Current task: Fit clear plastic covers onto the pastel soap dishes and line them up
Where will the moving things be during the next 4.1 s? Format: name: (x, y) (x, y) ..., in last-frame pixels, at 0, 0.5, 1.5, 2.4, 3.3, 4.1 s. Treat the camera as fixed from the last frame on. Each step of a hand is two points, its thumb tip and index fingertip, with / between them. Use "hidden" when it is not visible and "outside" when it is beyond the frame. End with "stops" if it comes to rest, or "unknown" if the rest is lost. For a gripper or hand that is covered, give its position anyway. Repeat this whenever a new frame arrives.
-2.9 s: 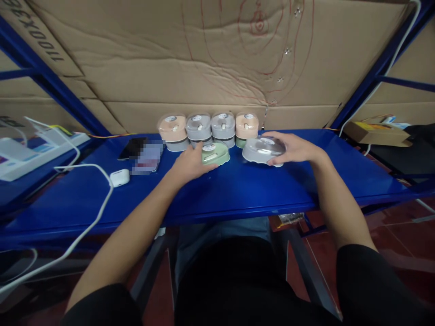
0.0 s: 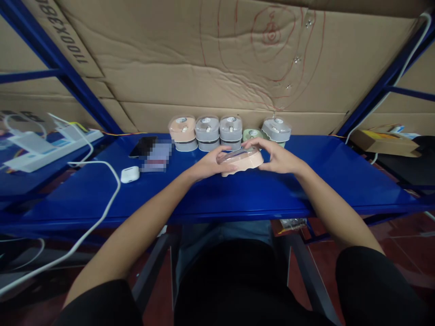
peach soap dish: (242, 162) (241, 167) (230, 151) (247, 167) (247, 168) (312, 153)
clear plastic cover: (240, 155) (249, 154) (269, 154) (248, 161) (247, 163) (312, 149)
left hand: (237, 168)/(234, 148) (244, 182)/(239, 153) (230, 162)/(223, 157) (251, 181)/(240, 151) (244, 183)/(236, 148) (236, 172)/(235, 154)
right hand: (255, 170)/(243, 149) (247, 171)/(242, 145) (265, 165)/(265, 150) (248, 180)/(235, 154) unknown

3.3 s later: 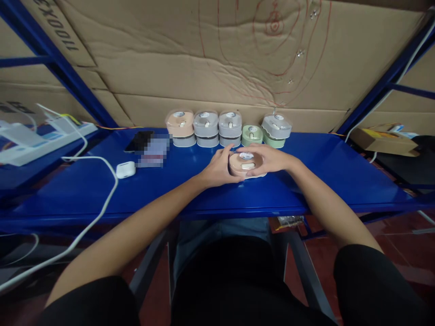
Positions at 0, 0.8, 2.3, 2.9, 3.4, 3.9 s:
peach soap dish: (246, 165) (311, 151) (299, 140) stops
green soap dish: (252, 136) (252, 136) (238, 167) (226, 148) (236, 155) (245, 170)
clear plastic cover: (246, 160) (312, 147) (297, 133) stops
clear plastic cover: (252, 131) (252, 131) (240, 153) (265, 150) (267, 146) (261, 141)
left hand: (243, 180)/(235, 144) (235, 168)/(234, 151) (239, 182)/(237, 138) (226, 158)/(223, 154) (235, 170)/(234, 159) (238, 187)/(244, 167)

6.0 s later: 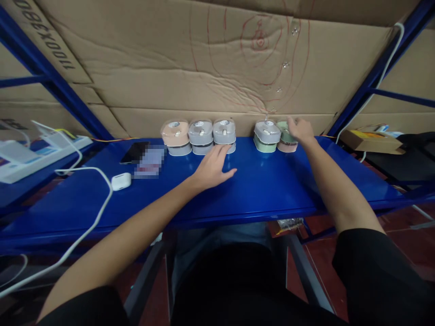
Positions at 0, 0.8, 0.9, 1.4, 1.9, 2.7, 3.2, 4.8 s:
grey soap dish: (224, 132) (240, 150) (242, 167) (233, 175) (218, 160) (234, 172) (229, 173) (322, 153)
clear plastic cover: (224, 127) (241, 144) (243, 161) (236, 163) (257, 159) (258, 140) (228, 168) (322, 150)
left hand: (234, 168)/(233, 145) (230, 163)/(242, 150) (227, 176)/(242, 164) (229, 192)/(226, 151) (215, 172)/(216, 164) (231, 188)/(228, 159) (228, 188)/(223, 161) (229, 180)/(228, 175)
right hand: (288, 117)/(293, 124) (282, 120)/(280, 119) (249, 152)/(249, 135) (236, 176)/(234, 152) (253, 168)/(258, 158) (250, 151)/(259, 135) (222, 181)/(220, 155) (318, 148)/(331, 147)

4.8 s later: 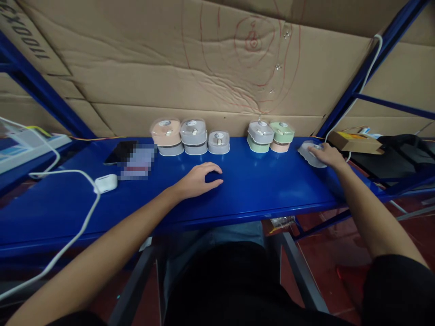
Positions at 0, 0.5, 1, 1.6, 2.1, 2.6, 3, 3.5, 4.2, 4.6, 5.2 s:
grey soap dish: (312, 154) (296, 149) (280, 144) (275, 142) (273, 143) (265, 143) stops
grey soap dish: (219, 143) (219, 143) (223, 154) (225, 173) (235, 171) (228, 171) (202, 160) (228, 174) (226, 177) (238, 162) (267, 132)
clear plastic cover: (313, 150) (296, 145) (279, 139) (276, 138) (272, 137) (266, 137) (266, 137) (266, 137) (266, 137) (266, 137) hidden
clear plastic cover: (219, 138) (219, 138) (222, 149) (225, 168) (235, 166) (258, 152) (256, 161) (257, 153) (226, 172) (240, 158) (267, 127)
left hand: (223, 180)/(222, 176) (222, 164)/(224, 148) (230, 165)/(225, 153) (225, 191)/(222, 163) (230, 188)/(230, 154) (221, 184)/(227, 175) (202, 169)/(199, 165) (222, 188)/(225, 175) (223, 194)/(223, 153) (214, 170)/(209, 143) (208, 148)/(205, 125)

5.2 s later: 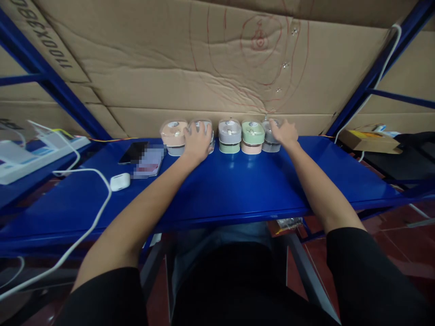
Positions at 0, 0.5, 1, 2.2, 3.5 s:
grey soap dish: (201, 130) (202, 131) (234, 176) (217, 159) (241, 182)
clear plastic cover: (201, 125) (201, 124) (235, 171) (261, 163) (246, 165)
left hand: (214, 148)/(212, 126) (203, 142)/(205, 123) (235, 196)/(241, 169) (216, 172)/(213, 167) (233, 198)/(236, 167)
right hand: (269, 121)/(280, 125) (298, 111)/(296, 117) (232, 193)/(222, 158) (262, 179)/(253, 156) (245, 182)/(236, 155)

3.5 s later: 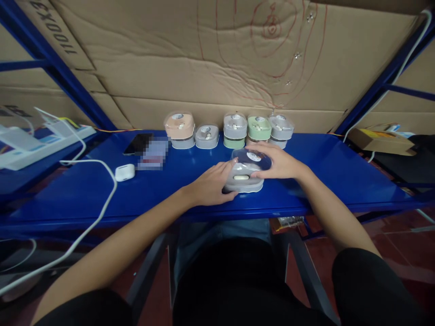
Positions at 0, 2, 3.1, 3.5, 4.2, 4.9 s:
grey soap dish: (245, 177) (281, 139) (274, 137) stops
grey soap dish: (207, 138) (226, 167) (239, 164) (207, 156) (242, 173) (239, 173)
clear plastic cover: (251, 160) (282, 134) (275, 132) stops
clear plastic cover: (207, 132) (226, 163) (272, 144) (266, 157) (263, 146) (240, 168)
left hand: (236, 193)/(240, 162) (230, 185)/(226, 158) (232, 176)/(237, 168) (207, 166)/(204, 161) (236, 189)/(239, 159) (236, 190)/(234, 152)
right hand: (250, 178)/(241, 150) (283, 128)/(284, 129) (264, 152)/(265, 141) (262, 171)/(259, 151) (253, 161)/(253, 135) (238, 190)/(230, 161)

